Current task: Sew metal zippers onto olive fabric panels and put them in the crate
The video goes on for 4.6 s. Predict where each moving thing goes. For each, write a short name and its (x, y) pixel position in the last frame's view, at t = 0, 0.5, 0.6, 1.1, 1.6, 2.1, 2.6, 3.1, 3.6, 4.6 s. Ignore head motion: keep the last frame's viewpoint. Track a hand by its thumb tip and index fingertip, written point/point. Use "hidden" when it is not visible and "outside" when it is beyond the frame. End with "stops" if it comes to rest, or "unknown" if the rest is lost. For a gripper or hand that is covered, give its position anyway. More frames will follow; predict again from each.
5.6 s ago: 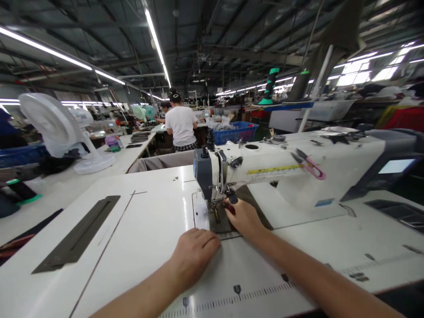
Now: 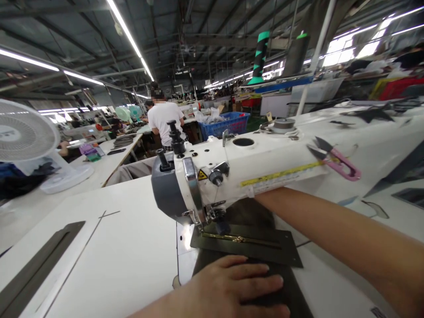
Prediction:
olive fabric panel with metal zipper: (246, 243) (244, 240) (245, 241) (245, 259) (246, 239) (244, 257) (245, 257) (243, 248) (240, 249) outside
left hand: outside (282, 315)/(299, 293) (285, 312)/(298, 286) (197, 257)/(204, 249) (196, 247)/(202, 246) (198, 250)/(205, 244) (201, 247)/(205, 247) (199, 240)/(201, 246) (195, 243)/(201, 243) (214, 293)/(217, 291)

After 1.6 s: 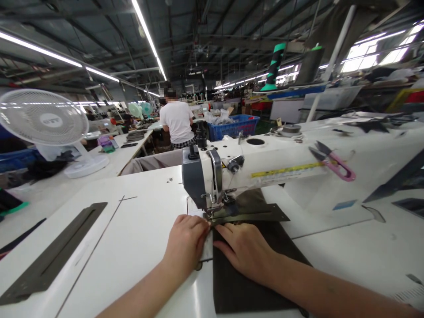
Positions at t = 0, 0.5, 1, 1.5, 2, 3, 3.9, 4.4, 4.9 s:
olive fabric panel with metal zipper: (250, 225) (248, 240) (248, 240) (247, 233) (244, 234) (223, 287) (226, 278) (227, 280) (248, 285)
left hand: (206, 227)/(211, 227) (208, 230)/(214, 226) (211, 228)/(213, 229) (209, 224)/(210, 228) (205, 225)/(210, 226) (223, 258)/(225, 258) (216, 249)/(223, 242) (232, 263)/(226, 252) (233, 243)/(235, 236)
right hand: (218, 241)/(214, 231) (219, 233)/(214, 218) (220, 230)/(214, 219) (220, 227)/(213, 221) (245, 216)/(235, 205) (252, 276)/(253, 286) (249, 264)/(254, 277) (254, 310)/(241, 291) (264, 245)/(259, 261)

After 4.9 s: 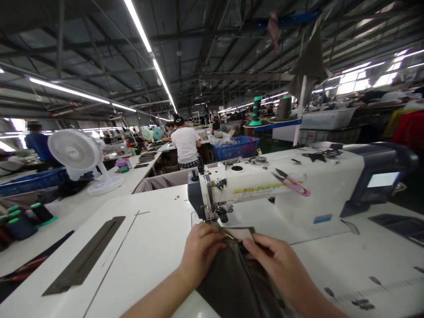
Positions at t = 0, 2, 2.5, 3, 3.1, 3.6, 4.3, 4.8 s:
olive fabric panel with metal zipper: (233, 269) (247, 257) (245, 263) (241, 266) (238, 268) (241, 268) (240, 261) (234, 252)
left hand: (225, 242)/(227, 238) (209, 258)/(212, 263) (213, 261)/(221, 255) (213, 251)/(217, 253) (208, 251)/(214, 242) (210, 254)/(220, 247) (210, 246)/(220, 239) (214, 253)/(219, 250)
right hand: (242, 239)/(241, 254) (238, 233)/(241, 237) (245, 213)/(248, 222) (234, 226)/(233, 227) (224, 241)/(219, 231) (220, 252)/(216, 233) (220, 240)/(214, 231) (223, 247)/(216, 231)

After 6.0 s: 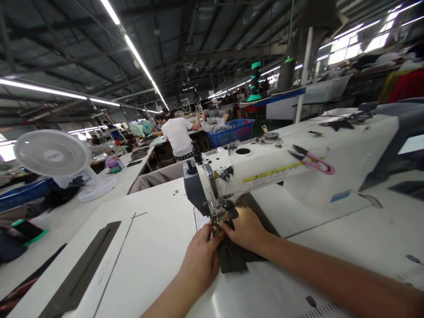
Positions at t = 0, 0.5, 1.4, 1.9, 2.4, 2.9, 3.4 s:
olive fabric panel with metal zipper: (241, 238) (242, 234) (243, 222) (244, 222) (243, 218) (240, 213) (238, 215)
left hand: (211, 253)/(228, 235) (211, 253)/(225, 235) (214, 248)/(224, 239) (219, 250)/(223, 245) (217, 243)/(222, 240) (216, 238)/(221, 235) (217, 231)/(220, 233)
right hand: (224, 219)/(228, 219) (225, 230)/(225, 223) (232, 255)/(219, 236) (233, 246)/(225, 245) (234, 240)/(222, 234) (230, 232)/(220, 229) (228, 224)/(219, 228)

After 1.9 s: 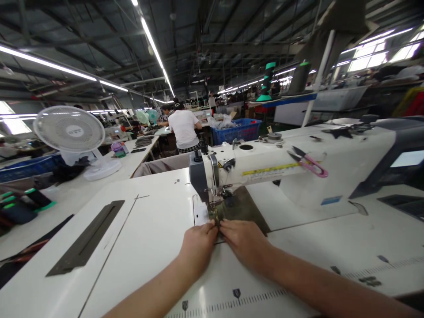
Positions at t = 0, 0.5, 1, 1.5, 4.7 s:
olive fabric panel with metal zipper: (237, 212) (237, 208) (235, 204) (233, 205) hidden
left hand: (212, 232)/(216, 229) (211, 227)/(215, 225) (211, 222)/(215, 220) (212, 216)/(214, 219) unknown
right hand: (225, 230)/(218, 229) (226, 226)/(216, 220) (224, 219)/(215, 215) (223, 211)/(215, 215) unknown

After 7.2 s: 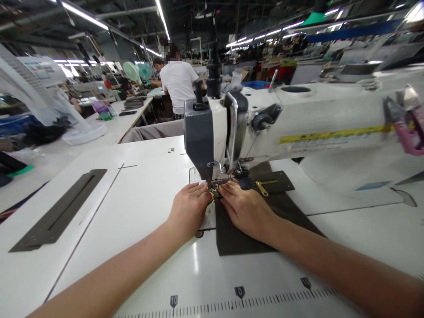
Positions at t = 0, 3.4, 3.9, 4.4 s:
olive fabric panel with metal zipper: hidden outside hidden (258, 277)

